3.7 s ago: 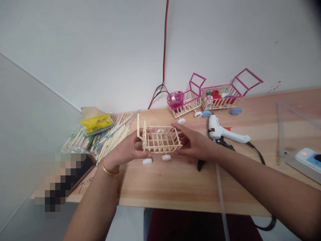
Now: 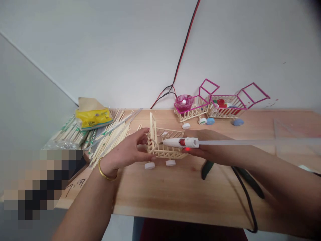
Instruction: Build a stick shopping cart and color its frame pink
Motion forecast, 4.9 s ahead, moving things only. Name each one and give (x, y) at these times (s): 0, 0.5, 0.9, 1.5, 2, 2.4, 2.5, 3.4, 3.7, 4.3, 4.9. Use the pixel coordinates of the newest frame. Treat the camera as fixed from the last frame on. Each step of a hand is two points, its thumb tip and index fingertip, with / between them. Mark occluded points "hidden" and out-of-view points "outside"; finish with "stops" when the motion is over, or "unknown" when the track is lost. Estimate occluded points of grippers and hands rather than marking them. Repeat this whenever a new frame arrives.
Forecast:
white hot glue gun: (183, 143) (182, 142) (182, 142) (181, 144) (183, 143) (205, 135) (211, 130) (269, 185) (212, 197) (193, 178) (190, 177)
left hand: (156, 160)/(158, 133) (156, 159)/(155, 130) (155, 159)/(154, 130) (156, 160)/(156, 131) (156, 160)/(156, 131) (157, 161)/(159, 138) (157, 162)/(158, 137) (157, 158)/(148, 147) (159, 155)/(154, 145) (159, 153)/(153, 146) (160, 152)/(152, 147)
right hand: (182, 147)/(181, 148) (182, 148)/(184, 150) (181, 148)/(181, 148) (181, 149)/(184, 151) (182, 149)/(186, 151) (196, 142)/(199, 145) (200, 139)/(201, 143) (238, 189)/(228, 182) (195, 193)/(208, 196) (184, 176)/(194, 180) (184, 175)/(192, 180)

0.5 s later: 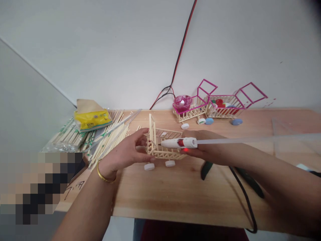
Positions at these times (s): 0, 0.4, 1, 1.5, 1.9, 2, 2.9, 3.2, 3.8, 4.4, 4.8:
white hot glue gun: (181, 143) (181, 143) (180, 145) (181, 144) (203, 136) (209, 130) (264, 182) (210, 195) (192, 177) (189, 176) (183, 177)
left hand: (155, 160)/(154, 131) (155, 160)/(153, 130) (156, 161)/(156, 132) (155, 161)/(155, 132) (156, 162)/(158, 139) (156, 163)/(157, 138) (156, 159)/(147, 148) (158, 156)/(154, 146) (159, 154)/(152, 147) (159, 153)/(151, 148) (158, 151)/(153, 148)
right hand: (181, 148)/(183, 151) (181, 149)/(181, 148) (180, 150)/(183, 152) (181, 149)/(185, 151) (195, 143)/(198, 146) (199, 140)/(200, 143) (237, 190)/(227, 182) (195, 194)/(208, 196) (184, 176)/(194, 181) (184, 176)/(191, 180) (178, 178)/(188, 182)

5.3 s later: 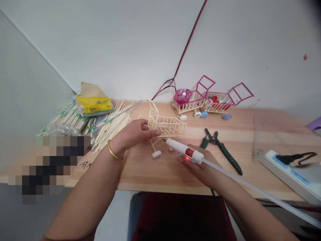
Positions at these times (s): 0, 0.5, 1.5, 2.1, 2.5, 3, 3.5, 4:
unpainted stick cart basket with handle: (167, 127) (167, 126) (164, 121) (163, 109) (164, 111) stops
white hot glue gun: (186, 151) (186, 151) (186, 149) (195, 139) (184, 135) (184, 134) (184, 134) (188, 134)
left hand: (160, 134)/(153, 132) (161, 136)/(154, 132) (162, 126)/(153, 128) (154, 115)/(155, 118) (156, 117)/(156, 118) stops
right hand: (179, 156)/(185, 160) (179, 156)/(187, 161) (178, 155)/(181, 156) (184, 143)/(190, 149) (176, 139)/(177, 144) (176, 138)/(177, 145) (176, 137)/(175, 143) (182, 136)/(181, 141)

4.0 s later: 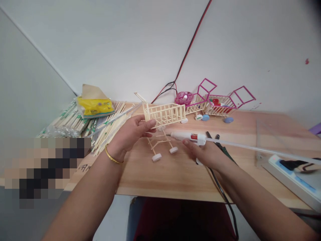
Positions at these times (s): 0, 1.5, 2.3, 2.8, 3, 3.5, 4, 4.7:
unpainted stick cart basket with handle: (165, 115) (167, 118) (169, 123) (180, 131) (184, 139) (178, 147) (175, 144) (175, 145)
white hot glue gun: (190, 137) (195, 142) (196, 144) (243, 129) (237, 138) (216, 144) (212, 143) (211, 144)
left hand: (157, 121)/(156, 122) (159, 124)/(158, 123) (165, 133)/(160, 123) (169, 148)/(164, 127) (175, 160)/(167, 129) (176, 165)/(168, 136) (169, 160)/(166, 136) (174, 166)/(165, 134)
right hand: (183, 140)/(182, 144) (187, 145)/(194, 155) (188, 149)/(187, 156) (221, 129)/(214, 139) (212, 139)/(212, 143) (197, 148)/(196, 143) (194, 145)/(193, 143) (195, 145)/(192, 143)

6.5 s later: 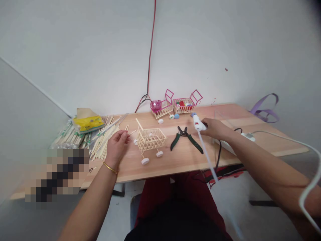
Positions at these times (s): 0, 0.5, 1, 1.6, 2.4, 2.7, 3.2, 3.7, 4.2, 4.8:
white hot glue gun: (198, 124) (198, 124) (190, 126) (190, 126) (196, 126) stops
left hand: (127, 132)/(128, 132) (127, 132)/(128, 135) (127, 132)/(128, 136) (132, 145)/(123, 130) (145, 166)/(130, 135) (148, 165)/(131, 136) (152, 164)/(134, 136) (153, 151)/(137, 132) (154, 148)/(137, 131) (154, 147)/(143, 137)
right hand: (198, 131)/(201, 127) (199, 130)/(200, 126) (192, 132)/(193, 130) (194, 130)/(193, 124) (172, 121)/(170, 116) (171, 121)/(169, 116) (171, 125)/(167, 120) (166, 135)/(164, 134) (168, 138)/(167, 138) (169, 138)/(167, 138)

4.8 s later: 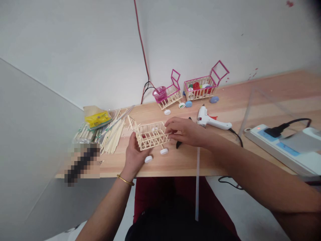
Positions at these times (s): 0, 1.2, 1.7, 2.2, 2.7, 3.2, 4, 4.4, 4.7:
left hand: (153, 145)/(142, 133) (154, 146)/(143, 133) (153, 147)/(143, 136) (153, 146)/(143, 135) (152, 147)/(138, 131) (150, 147)/(138, 133) (150, 147)/(139, 133) (151, 148)/(140, 133) (152, 152)/(138, 131)
right hand: (170, 135)/(168, 136) (170, 135)/(169, 137) (170, 135)/(168, 136) (167, 138)/(167, 137) (168, 140)/(165, 134) (168, 138)/(166, 137) (168, 139)/(165, 136) (166, 141)/(162, 139) (166, 142)/(162, 140)

